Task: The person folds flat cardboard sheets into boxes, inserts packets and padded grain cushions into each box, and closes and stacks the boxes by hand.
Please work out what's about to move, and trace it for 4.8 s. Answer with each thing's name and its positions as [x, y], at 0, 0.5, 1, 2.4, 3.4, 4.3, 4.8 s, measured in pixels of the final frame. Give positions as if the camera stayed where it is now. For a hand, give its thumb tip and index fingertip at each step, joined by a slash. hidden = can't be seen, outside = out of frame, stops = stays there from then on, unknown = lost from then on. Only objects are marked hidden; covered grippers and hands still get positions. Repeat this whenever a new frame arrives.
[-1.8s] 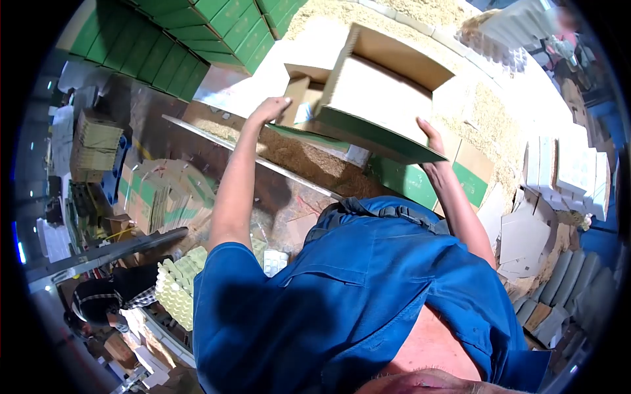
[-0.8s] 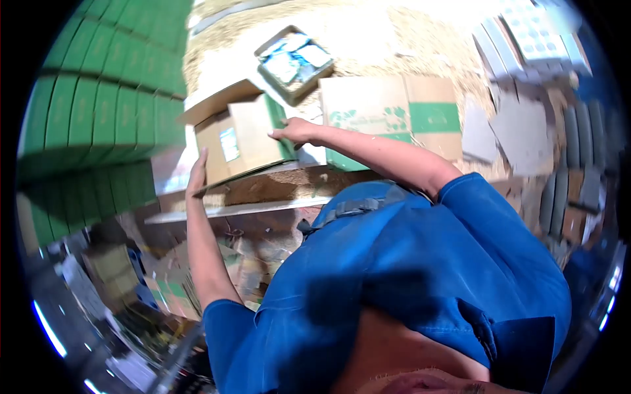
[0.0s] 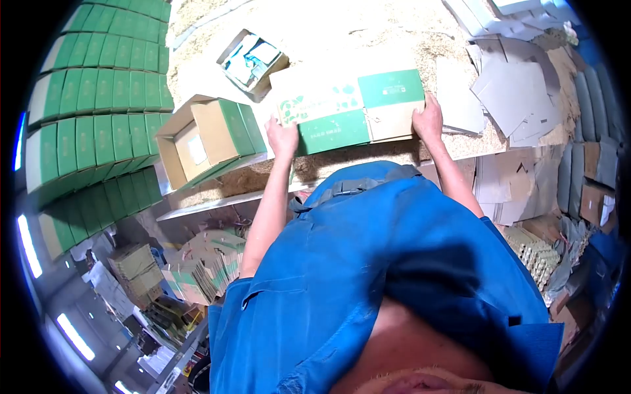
green and brown cardboard box: [350, 101] [342, 78] [354, 99] [332, 98] [339, 105] [333, 100] [334, 99]
left hand: [295, 124]/[278, 116] [268, 115]/[261, 109] [253, 117]/[260, 116] [312, 153]/[308, 108] [309, 109]/[285, 73] [271, 88]/[283, 88] [293, 111]/[293, 109]
right hand: [419, 107]/[424, 94] [435, 64]/[432, 60] [429, 48]/[443, 42] [370, 70]/[375, 56] [399, 134]/[400, 92] [363, 50]/[373, 49] [390, 18]/[389, 24]

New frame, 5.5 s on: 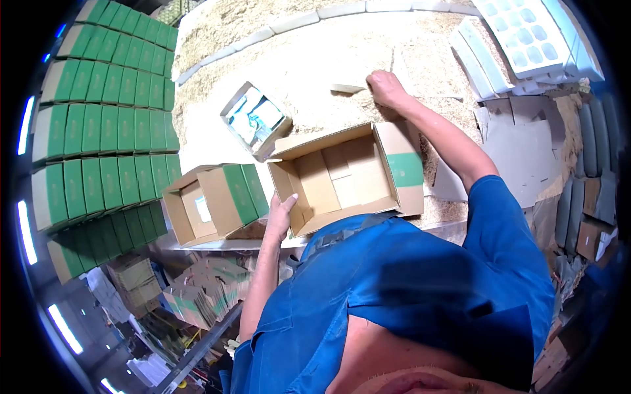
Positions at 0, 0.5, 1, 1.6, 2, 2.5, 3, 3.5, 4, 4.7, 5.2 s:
green and brown cardboard box: [333, 179] [334, 179] [333, 178] [335, 176] [337, 179] [340, 215] [342, 218] [327, 221] [341, 193] [343, 172] [343, 172]
white foam tray filled with grain husks: [362, 69] [356, 69] [347, 59] [382, 31] [383, 134] [351, 177] [334, 178] [323, 174] [337, 178] [340, 169] [340, 169]
left hand: [294, 197]/[292, 188] [294, 197]/[291, 187] [294, 196]/[291, 183] [295, 194]/[290, 176] [296, 176]/[297, 167] [295, 177]/[299, 164] [274, 174]/[292, 163] [267, 180]/[279, 171] [288, 172]/[276, 160] [290, 171]/[285, 164] [290, 172]/[285, 166]
right hand: [379, 86]/[376, 87] [372, 70]/[376, 74] [366, 57]/[372, 65] [426, 34]/[411, 33] [433, 87]/[415, 83] [365, 129]/[362, 125] [334, 136]/[337, 135] [307, 149]/[317, 148] [339, 149]/[322, 142] [458, 199]/[471, 179] [496, 183]/[505, 165]

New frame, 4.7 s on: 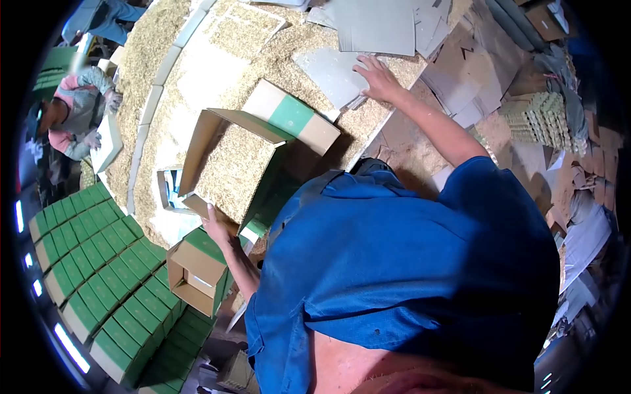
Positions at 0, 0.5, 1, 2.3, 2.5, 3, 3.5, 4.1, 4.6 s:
grey cardboard sheet: [377, 25] [374, 20] outside [194, 204] [215, 192] [193, 305] stops
small blue and white packet: hidden hidden hidden [182, 190] [176, 191] [221, 182] [226, 163] [183, 289] [183, 289]
left hand: [208, 204]/[208, 202] [207, 205]/[209, 203] [210, 206]/[214, 204] [175, 198]/[172, 196] [171, 198]/[172, 196] [208, 209]/[204, 196] [222, 189]/[206, 170] [216, 204]/[210, 196] [230, 199]/[204, 194]
right hand: [365, 92]/[356, 66] [384, 46]/[374, 25] outside [223, 207]/[215, 210] [243, 197]/[222, 195] [239, 206]/[232, 201] [243, 185]/[234, 186] [241, 128]/[246, 120] [249, 142]/[246, 126]

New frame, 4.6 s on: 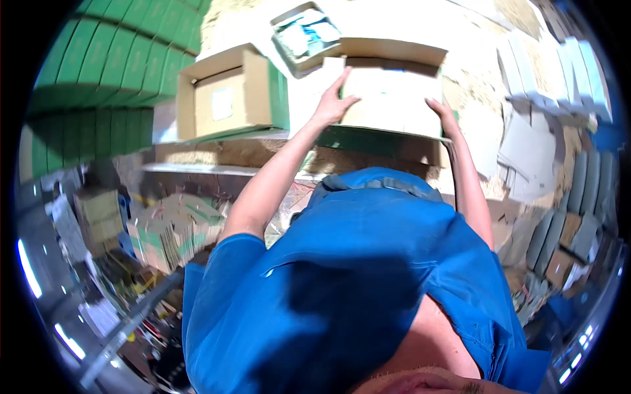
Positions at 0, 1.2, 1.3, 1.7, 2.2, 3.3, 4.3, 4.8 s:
green and brown cardboard box: [386, 97] [209, 92] [213, 96] [212, 91] [207, 92] stops
green and brown cardboard box: [382, 103] [382, 103] [382, 103] [382, 103] [382, 103] [416, 111] [428, 104] [406, 104]
left hand: [362, 99]/[350, 67] [173, 114]/[185, 109] [178, 109]/[190, 105] [178, 106]/[194, 105] [255, 153]/[254, 155] [338, 97]/[337, 93] [357, 85]/[356, 66] [379, 125]/[384, 98]
right hand: [428, 101]/[429, 90] [236, 97]/[266, 75] [237, 103]/[265, 88] [244, 102]/[266, 94] [447, 129]/[456, 121] [514, 103]/[507, 91] [503, 114]/[497, 77] [444, 73]/[454, 67]

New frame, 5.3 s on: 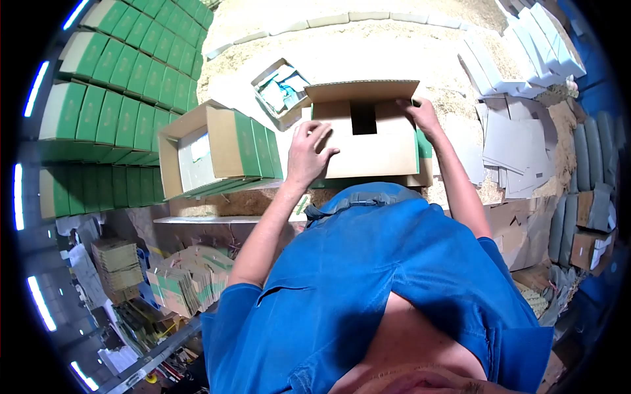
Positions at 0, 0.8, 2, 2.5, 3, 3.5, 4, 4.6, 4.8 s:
green and brown cardboard box: [365, 133] [369, 147] [372, 149] [365, 139] [362, 137] [363, 136] [363, 137] [356, 152] [332, 149]
white foam tray filled with grain husks: [439, 65] [439, 65] [439, 65] [440, 66] [435, 67] [436, 68] [443, 67] [413, 128] [395, 137]
left hand: [335, 150]/[328, 125] [331, 145]/[322, 122] [324, 144]/[320, 141] [326, 152]/[321, 141] [325, 151]/[320, 142] [326, 152]/[318, 140] [323, 150]/[316, 138] [320, 129]/[322, 130] [317, 126]/[321, 131]
right hand: [399, 102]/[399, 96] [406, 175]/[417, 135] [391, 101]/[404, 114] [465, 87]/[467, 89] [457, 81]/[460, 85] [457, 82]/[459, 85] [472, 81]/[466, 78] [453, 81]/[445, 79] [428, 88]/[413, 85]

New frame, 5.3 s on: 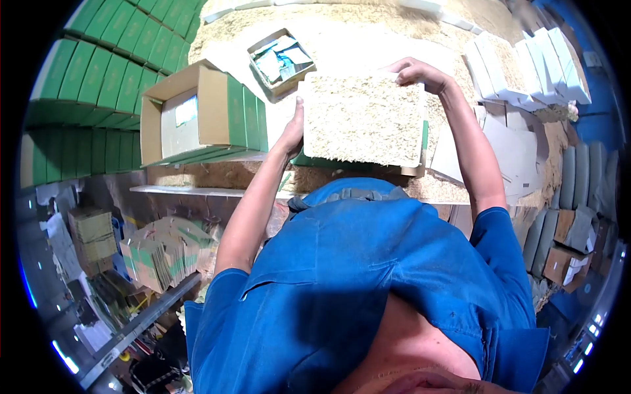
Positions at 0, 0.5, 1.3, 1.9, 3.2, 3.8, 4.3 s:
green and brown cardboard box: [357, 160] [357, 129] [371, 120] [365, 118] stops
grey cardboard sheet: [449, 153] [449, 153] [451, 154] [487, 89] [360, 126] stops
small blue and white packet: hidden hidden hidden hidden [277, 56] [351, 80] [371, 108]
small blue and orange packet: hidden hidden hidden hidden hidden [359, 74] [368, 109]
left hand: [301, 100]/[316, 106] [317, 107]/[312, 101] [318, 105]/[311, 101] [317, 105]/[311, 103] [282, 49]/[281, 50] [350, 74]/[342, 80] [368, 117]/[365, 116]
right hand: [399, 76]/[389, 75] [386, 85]/[377, 78] [454, 176]/[457, 165] [513, 126]/[518, 121] [383, 128]/[379, 120] [402, 103]/[400, 92] [385, 112]/[386, 110]

